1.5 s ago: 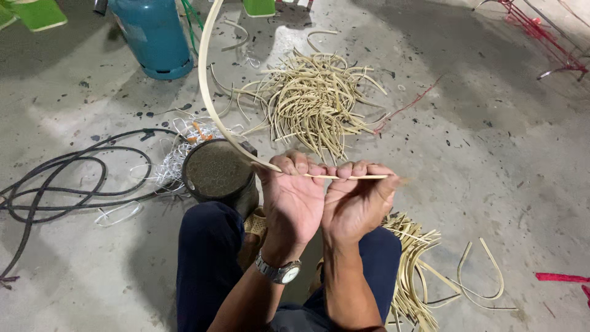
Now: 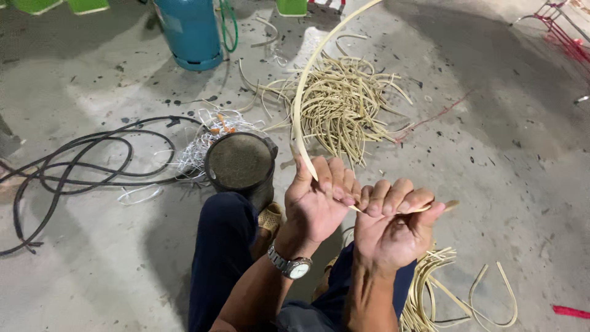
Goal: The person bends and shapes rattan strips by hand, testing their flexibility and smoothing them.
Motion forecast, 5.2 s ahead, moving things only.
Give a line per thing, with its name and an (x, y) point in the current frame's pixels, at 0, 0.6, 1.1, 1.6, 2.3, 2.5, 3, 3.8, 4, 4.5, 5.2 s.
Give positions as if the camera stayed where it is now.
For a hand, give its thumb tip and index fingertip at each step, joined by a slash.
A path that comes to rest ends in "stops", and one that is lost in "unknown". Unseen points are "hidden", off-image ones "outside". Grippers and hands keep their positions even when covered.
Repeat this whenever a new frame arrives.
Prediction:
long pale rattan strip: (298, 132) (274, 131) (276, 120) (270, 120) (323, 163) (318, 166) (309, 167) (275, 189) (274, 187) (298, 186) (307, 151)
left hand: (295, 154)/(323, 188) (285, 147)/(309, 163) (277, 139)/(300, 168) (273, 146)/(296, 166) (276, 192)/(283, 205) (278, 188)/(284, 205) (312, 203)/(318, 200) (295, 195)/(302, 196) (299, 197)/(307, 197) (324, 211)/(331, 212) (330, 213)/(334, 212)
right hand: (446, 209)/(402, 213) (426, 188)/(394, 184) (416, 191)/(380, 192) (410, 187)/(380, 171) (426, 189)/(411, 164) (430, 183)/(407, 172) (385, 193)/(368, 188) (340, 214)/(326, 202) (337, 216)/(323, 204) (305, 258)/(305, 250) (303, 250)/(302, 239)

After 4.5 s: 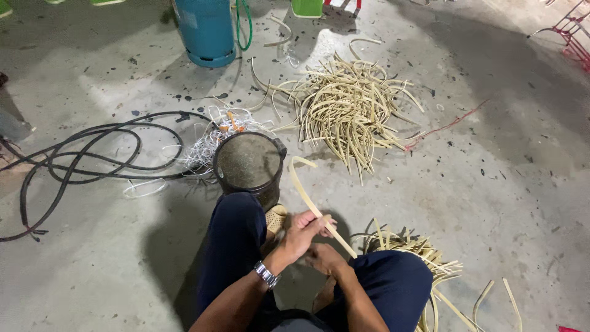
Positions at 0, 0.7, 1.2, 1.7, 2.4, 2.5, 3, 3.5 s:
long pale rattan strip: (301, 190) (312, 155) (282, 127) (277, 121) stops
left hand: (326, 217)/(334, 218) (333, 219)/(337, 218) (317, 179)/(318, 177) stops
right hand: (305, 263)/(306, 255) (303, 255)/(302, 243) (302, 257)/(301, 248) (294, 258)/(298, 249) stops

